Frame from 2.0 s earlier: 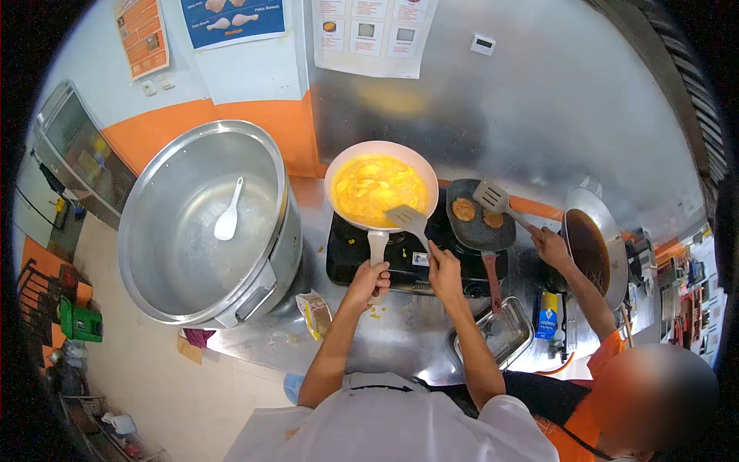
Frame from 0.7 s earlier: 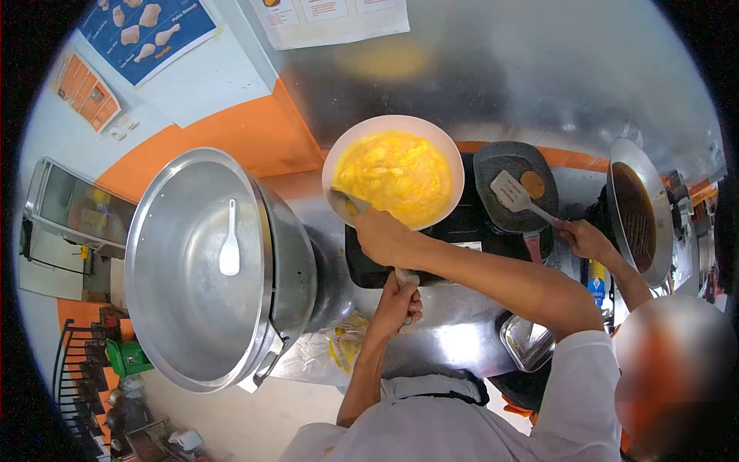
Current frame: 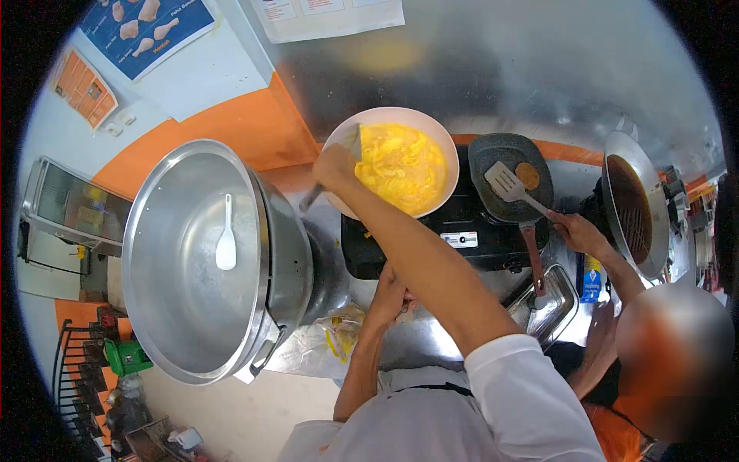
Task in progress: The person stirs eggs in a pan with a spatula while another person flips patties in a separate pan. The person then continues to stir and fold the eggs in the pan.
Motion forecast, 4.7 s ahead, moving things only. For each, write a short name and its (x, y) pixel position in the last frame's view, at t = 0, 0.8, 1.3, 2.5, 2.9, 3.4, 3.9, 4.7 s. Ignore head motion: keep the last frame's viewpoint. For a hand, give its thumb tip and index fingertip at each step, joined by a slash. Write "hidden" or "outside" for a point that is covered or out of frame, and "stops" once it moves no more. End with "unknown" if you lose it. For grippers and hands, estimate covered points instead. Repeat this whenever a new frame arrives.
grey slotted spatula: (336, 156) (376, 139) (446, 211) (457, 202) (445, 203) (456, 229) (462, 241) (461, 228)
pink frying pan with eggs: (390, 163) (390, 169) (385, 174) (403, 173) (409, 172) (416, 176) (429, 188) (428, 181)
left hand: (414, 269)/(412, 266) (412, 271)/(407, 271) (410, 272)/(405, 272) (401, 292)/(389, 296) (402, 291)/(385, 293) (404, 293)/(390, 293) (405, 294)/(391, 293) (404, 289)/(398, 289)
right hand: (319, 163)/(325, 167) (384, 122)/(387, 123) (453, 235)/(449, 229) (464, 238)/(470, 214) (460, 239)/(463, 216) (468, 266)/(472, 244) (469, 279)/(472, 255) (469, 269)/(475, 246)

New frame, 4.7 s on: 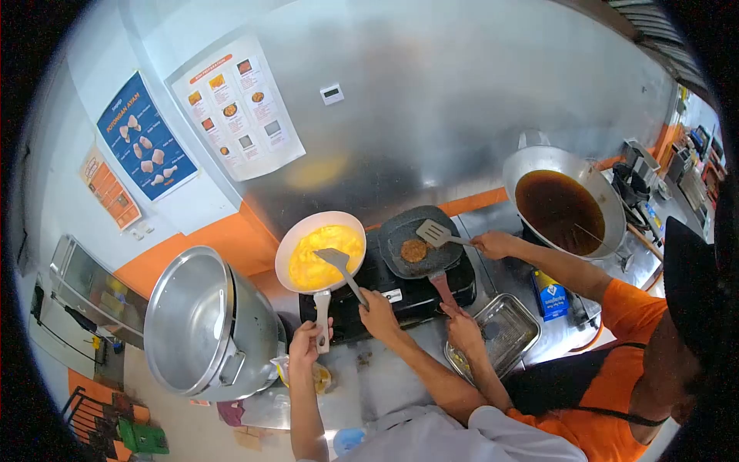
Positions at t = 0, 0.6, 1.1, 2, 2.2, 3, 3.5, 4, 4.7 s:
grey slotted spatula: (348, 277) (355, 281) (347, 279) (348, 280) (349, 276) (355, 256) (349, 266) (340, 248) (356, 288)
left hand: (321, 327)/(316, 327) (324, 329)/(318, 325) (321, 329)/(319, 315) (317, 332)/(312, 327) (321, 330)/(312, 330) (324, 327)/(316, 325) (323, 326)/(319, 316) (323, 323)/(320, 314) (306, 320)/(316, 317)
right hand: (364, 306)/(364, 288) (367, 309)/(368, 295) (438, 325)/(434, 313) (356, 312)/(357, 292) (358, 305)/(360, 287) (367, 279)/(366, 261) (359, 294)/(361, 277) (349, 277)/(359, 246) (367, 314)/(366, 308)

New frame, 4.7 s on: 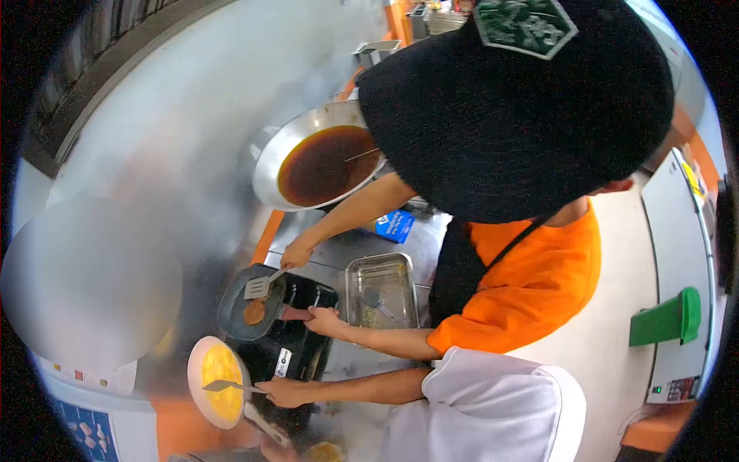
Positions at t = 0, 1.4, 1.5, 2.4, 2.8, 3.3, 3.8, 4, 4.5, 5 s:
grey slotted spatula: (245, 388) (236, 397) (235, 396) (245, 393) (244, 393) (222, 398) (229, 410) (230, 418) (212, 419) (206, 397)
pink frying pan with eggs: (219, 382) (216, 387) (216, 386) (215, 387) (208, 389) (208, 403) (207, 403) (203, 406) (202, 407) (204, 400)
left hand: (257, 436)/(262, 427) (261, 428)/(266, 426) (261, 427)/(266, 426) (263, 430)/(266, 425) (248, 433)/(262, 420) (261, 425)/(263, 425) (259, 420)/(261, 420) stops
right hand: (271, 395)/(267, 391) (259, 410)/(253, 400) (260, 411)/(254, 402) (268, 407)/(263, 398) (267, 400)/(265, 393) (233, 386)/(229, 385) (233, 397)/(233, 398) (238, 409)/(239, 409) (223, 431)/(226, 426) (202, 410)/(206, 410)

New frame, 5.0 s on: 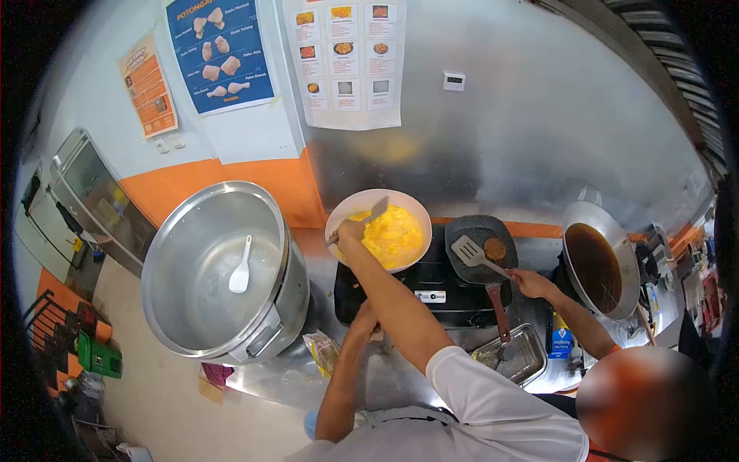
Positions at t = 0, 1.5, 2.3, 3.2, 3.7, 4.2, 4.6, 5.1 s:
grey slotted spatula: (361, 222) (395, 260) (359, 230) (422, 215) (420, 223) (409, 212) (402, 205) (385, 192)
right hand: (343, 220)/(342, 223) (422, 263)/(411, 258) (347, 251)/(349, 249) (437, 223)/(442, 227) (428, 225)/(430, 224) (410, 221)/(408, 220) (408, 211)/(410, 208) (403, 187)/(399, 188)

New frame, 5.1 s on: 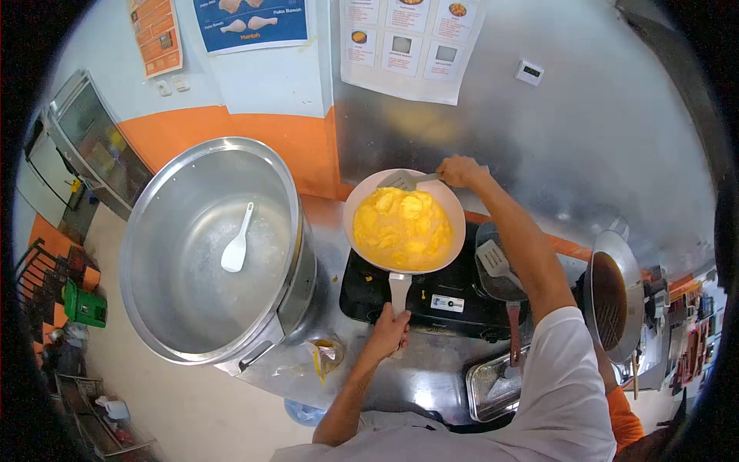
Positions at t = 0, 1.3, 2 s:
grey slotted spatula: (423, 178) (370, 216) (363, 241)
right hand: (445, 177)/(439, 176) (375, 211)/(366, 204) (383, 270)/(385, 263)

